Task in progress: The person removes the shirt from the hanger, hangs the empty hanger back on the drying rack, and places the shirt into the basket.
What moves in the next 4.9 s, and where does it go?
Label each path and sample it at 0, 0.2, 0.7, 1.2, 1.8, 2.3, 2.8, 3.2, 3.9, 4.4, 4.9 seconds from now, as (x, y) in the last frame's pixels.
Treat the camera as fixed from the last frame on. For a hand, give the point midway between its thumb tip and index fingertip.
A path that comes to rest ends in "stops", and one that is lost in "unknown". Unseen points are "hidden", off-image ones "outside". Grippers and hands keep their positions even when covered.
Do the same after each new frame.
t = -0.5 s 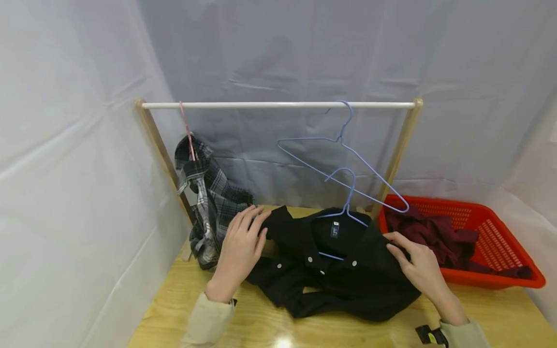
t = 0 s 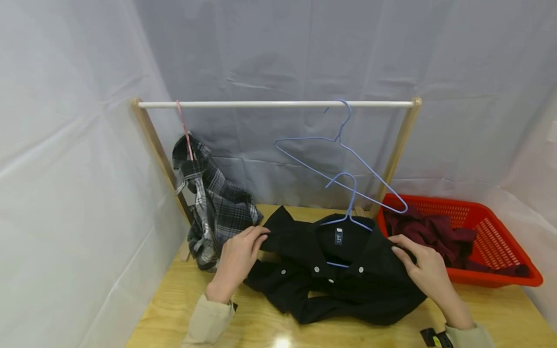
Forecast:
blue wire hanger: (346, 241) (346, 244) (347, 251) (344, 253) (335, 244) (335, 243) (353, 251) (354, 250) (362, 249) (359, 245) (363, 244)
left hand: (263, 232) (262, 238) (264, 241) (277, 249) (263, 240) (265, 237) (284, 238) (283, 235) (262, 222) (294, 224) (292, 227)
right hand: (378, 242) (377, 243) (369, 245) (367, 245) (392, 255) (383, 253) (368, 241) (368, 237) (378, 237) stops

